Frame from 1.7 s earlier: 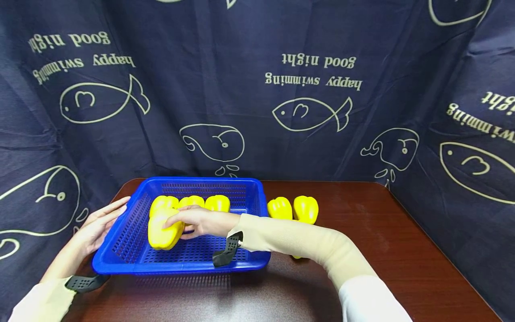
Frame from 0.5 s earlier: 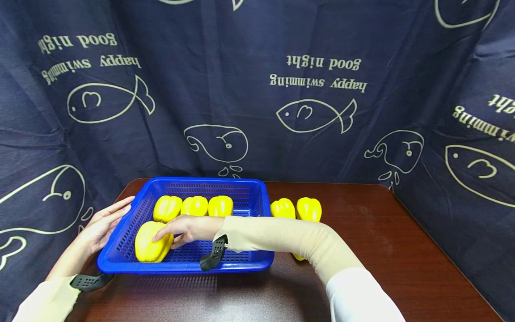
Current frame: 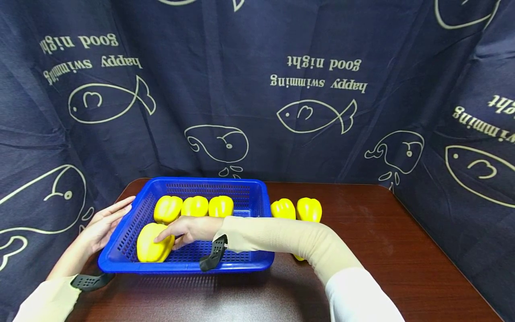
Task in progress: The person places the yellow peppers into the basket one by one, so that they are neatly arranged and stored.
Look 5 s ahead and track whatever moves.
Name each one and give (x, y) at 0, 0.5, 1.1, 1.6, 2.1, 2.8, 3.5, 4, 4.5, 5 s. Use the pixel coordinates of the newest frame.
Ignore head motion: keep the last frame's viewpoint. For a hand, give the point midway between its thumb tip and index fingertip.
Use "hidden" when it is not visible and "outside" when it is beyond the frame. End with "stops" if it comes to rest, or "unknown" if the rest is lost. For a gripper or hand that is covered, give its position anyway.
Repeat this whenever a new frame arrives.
yellow bell pepper: (299, 258) (299, 258) (299, 258) (299, 258) (299, 258) (299, 258) (299, 258) (299, 258) (317, 243) (318, 243)
right hand: (157, 241) (163, 235) (174, 216) (191, 209) (221, 203) (272, 204) (306, 222) (309, 231) (304, 236) (304, 238)

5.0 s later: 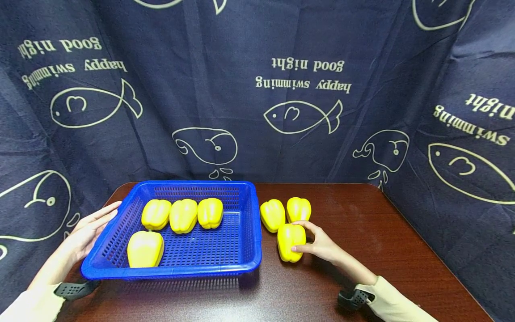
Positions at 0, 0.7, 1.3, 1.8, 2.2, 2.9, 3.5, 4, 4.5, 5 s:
yellow bell pepper: (291, 242) (292, 236) (288, 225) (276, 220) (257, 219) (231, 224) (212, 224) (197, 224) (183, 226) (178, 232)
right hand: (293, 238) (295, 230) (292, 219) (280, 214) (261, 213) (232, 215) (214, 215) (199, 215) (186, 217) (180, 222)

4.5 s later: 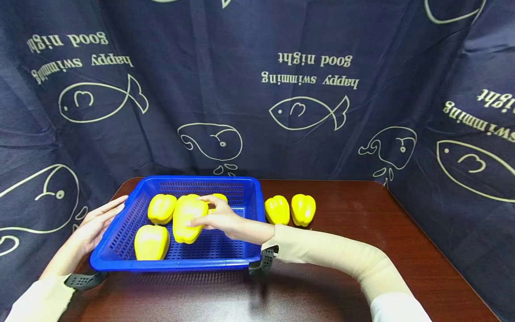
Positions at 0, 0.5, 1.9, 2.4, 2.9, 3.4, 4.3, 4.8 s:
yellow bell pepper: (189, 221) (185, 227) (184, 240) stops
right hand: (191, 213) (186, 217) (183, 234) (184, 236) (185, 233) (191, 219) (219, 213) (240, 211)

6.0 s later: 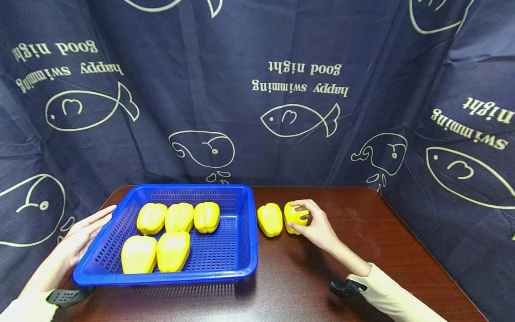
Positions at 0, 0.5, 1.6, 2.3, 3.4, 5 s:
right hand: (291, 216) (306, 215) (303, 207) (299, 211) (298, 213) (302, 213)

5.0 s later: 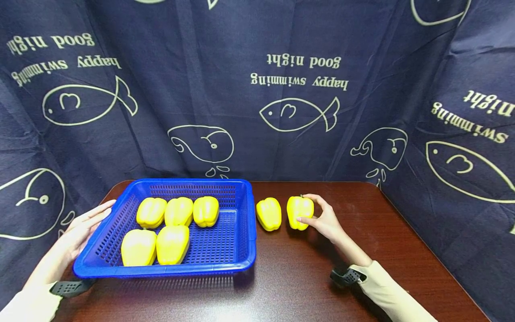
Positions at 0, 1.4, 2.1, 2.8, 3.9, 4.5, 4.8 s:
yellow bell pepper: (300, 213) (274, 209) (242, 218) (221, 225) (207, 228) (205, 231) (205, 232)
right hand: (301, 208) (276, 204) (242, 213) (219, 217) (207, 221) (206, 224) (206, 226)

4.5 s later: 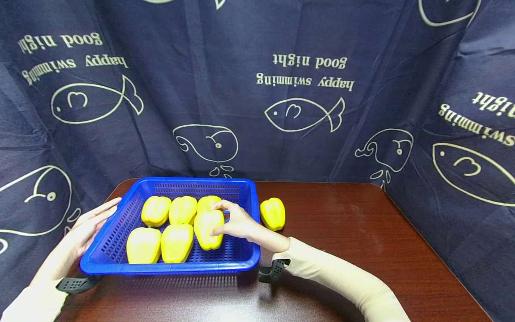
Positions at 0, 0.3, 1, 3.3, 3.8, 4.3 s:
right hand: (210, 223) (210, 225) (209, 230) (246, 202) (267, 197) (277, 200)

